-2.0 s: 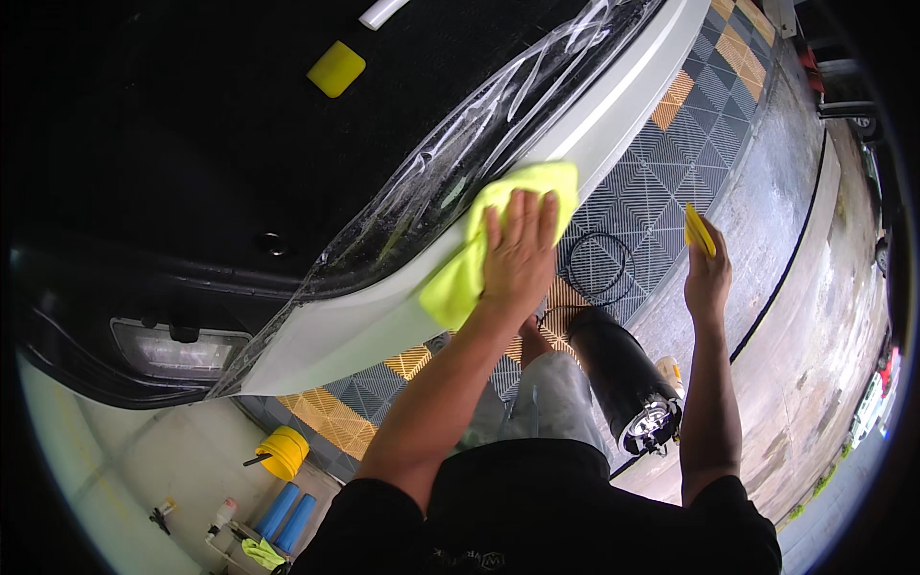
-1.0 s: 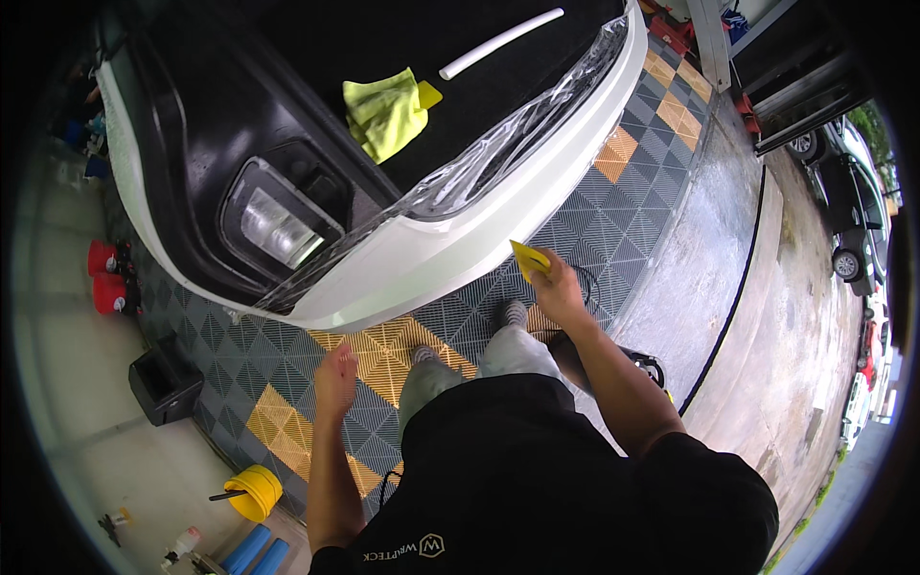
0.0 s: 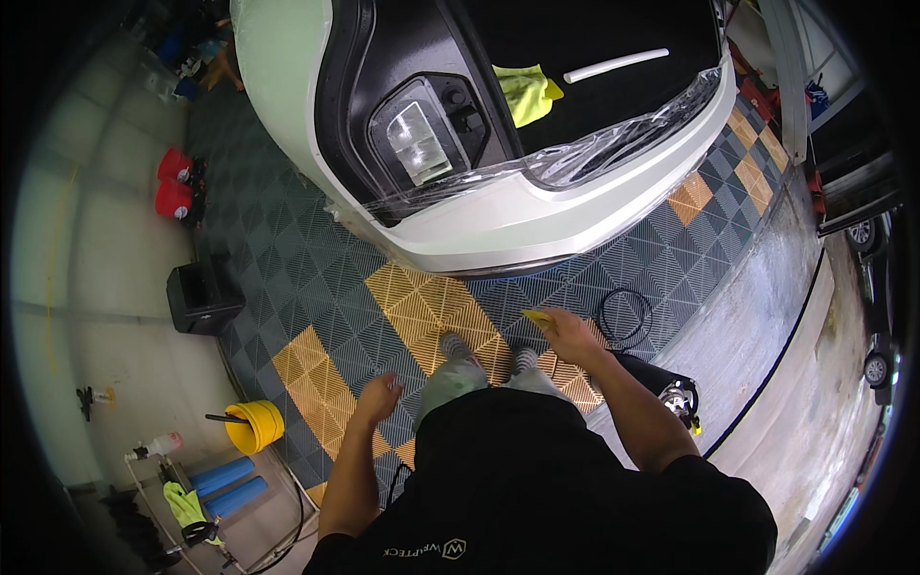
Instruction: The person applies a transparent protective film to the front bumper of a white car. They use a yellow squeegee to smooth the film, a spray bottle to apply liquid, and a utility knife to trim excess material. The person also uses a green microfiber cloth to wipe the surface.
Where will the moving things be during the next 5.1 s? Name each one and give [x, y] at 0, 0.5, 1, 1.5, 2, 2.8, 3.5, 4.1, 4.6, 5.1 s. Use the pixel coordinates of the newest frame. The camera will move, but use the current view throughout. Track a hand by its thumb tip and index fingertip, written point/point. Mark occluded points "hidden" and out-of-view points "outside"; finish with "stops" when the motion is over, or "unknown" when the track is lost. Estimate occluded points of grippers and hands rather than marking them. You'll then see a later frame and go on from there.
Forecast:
yellow squeegee with blue logo: [536, 316] [563, 284] [412, 284] [417, 272] [426, 263] [400, 262] [387, 252] [383, 247] [386, 253] [354, 235]
transparent protective film: [517, 175] [517, 175] [517, 175] [517, 175] [517, 175] [484, 162] [470, 161] [475, 158] [473, 158] [471, 147]
left hand: [400, 384]/[391, 374] [331, 350]/[328, 339] [279, 337]/[279, 328] [311, 274]/[316, 263] [320, 228]/[331, 217] [396, 214]/[405, 203] [400, 208]/[405, 208] [402, 204]/[407, 206] [402, 204]/[405, 207] [400, 199]/[404, 199]
right hand: [545, 326]/[541, 314] [563, 287]/[573, 274] [427, 293]/[432, 268] [412, 281]/[423, 265] [433, 253]/[445, 260] [410, 261]/[434, 265] [399, 253]/[421, 260] [390, 250]/[412, 255] [396, 251]/[417, 256] [369, 240]/[389, 249]

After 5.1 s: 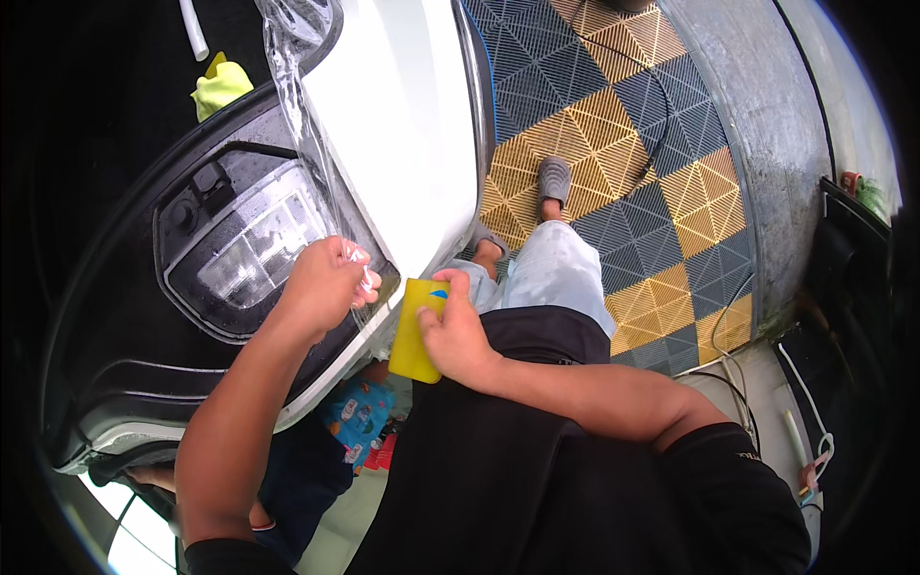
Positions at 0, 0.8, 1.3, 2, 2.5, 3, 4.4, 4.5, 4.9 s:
yellow squeegee with blue logo: [418, 329] [444, 228] [421, 222] [372, 205] [401, 188] [451, 198] [746, 428] stops
transparent protective film: [316, 151] [309, 142] [299, 139] [312, 137] [312, 124] [309, 113] [295, 100] stops
left hand: [361, 267]/[364, 258] [353, 254]/[360, 246] [337, 244]/[343, 237] [346, 231]/[348, 224] [322, 186]/[310, 171] [356, 234]/[345, 217] [386, 289]/[372, 288] stops
right hand: [426, 307]/[441, 275] [422, 210]/[442, 191] [409, 196]/[429, 179] [367, 210]/[385, 198] [387, 164]/[408, 150] [439, 221]/[406, 197] [391, 240]/[402, 223] [390, 239]/[399, 224] [369, 204]/[370, 211]

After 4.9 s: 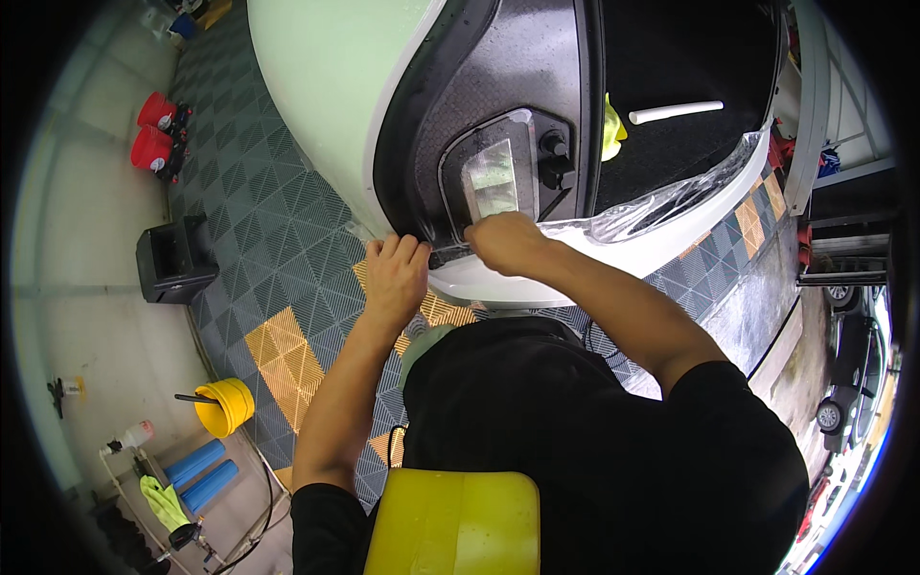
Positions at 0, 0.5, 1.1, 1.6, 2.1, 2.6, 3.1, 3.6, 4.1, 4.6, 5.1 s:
yellow squeegee with blue logo: [454, 525] [454, 525] [454, 525] [454, 525] [465, 452] [436, 287] [451, 283] [473, 281] [509, 286] [493, 251] [502, 251]
transparent protective film: [575, 230] [577, 231] [577, 228] [571, 222] [568, 221] [551, 227] [550, 222] [550, 223] [562, 220] [570, 225] [572, 218]
left hand: [426, 256]/[427, 246] [465, 253]/[463, 252] [462, 254]/[462, 252] [482, 241]/[478, 240] [491, 237]/[484, 234] [499, 232]/[492, 222] [497, 223]/[492, 216] [494, 225]/[493, 218] [501, 226]/[503, 215] [570, 221]/[566, 214] [576, 213]/[570, 205]
right hand: [488, 249]/[479, 244] [503, 254]/[502, 251] [476, 263]/[480, 263] [553, 343]/[549, 308] [493, 453]/[496, 432] [418, 300]/[434, 280] [441, 291]/[459, 270] [462, 289]/[481, 270] [510, 280]/[522, 275] [502, 250]/[502, 258] [520, 249]/[516, 251]

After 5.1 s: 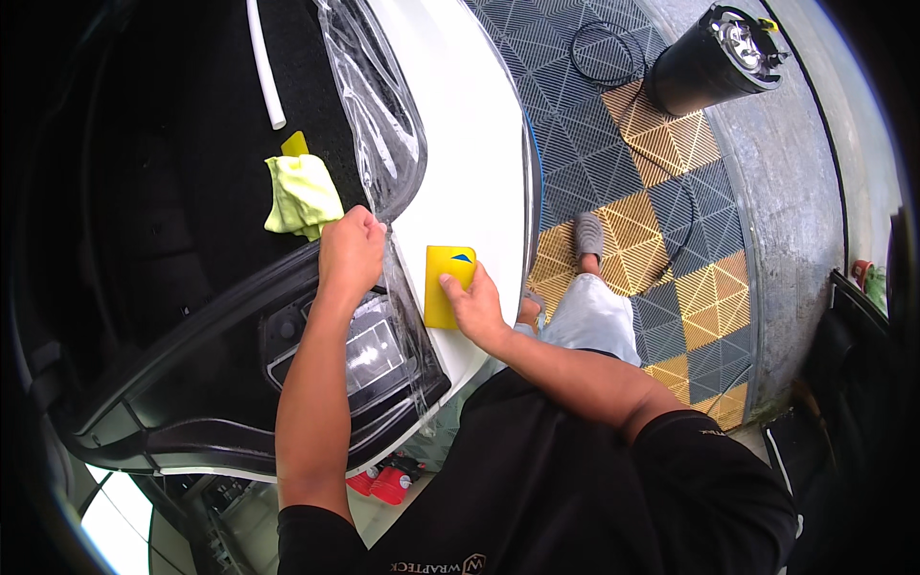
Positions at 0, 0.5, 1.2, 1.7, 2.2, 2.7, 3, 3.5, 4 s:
yellow squeegee with blue logo: [450, 286] [471, 267] [442, 269] [434, 242] [420, 219] [442, 258] [424, 256] [457, 236] [456, 434]
transparent protective film: [390, 230] [394, 229] [392, 222] [393, 220] [397, 208] [410, 217] [412, 207] [401, 245] [401, 245]
left hand: [383, 225]/[375, 234] [387, 197]/[361, 198] [383, 190]/[373, 194] [386, 186]/[380, 189] [387, 181]/[382, 184] [389, 181]/[387, 180] [392, 178]/[388, 178] [363, 271]/[351, 249] [393, 464]/[391, 448]
right hand: [443, 274]/[451, 267] [465, 253]/[465, 246] [451, 282]/[426, 267] [443, 258]/[421, 242] [436, 236]/[413, 222] [432, 249]/[443, 237] [420, 247]/[435, 233] [449, 233]/[452, 218] [468, 434]/[449, 421]

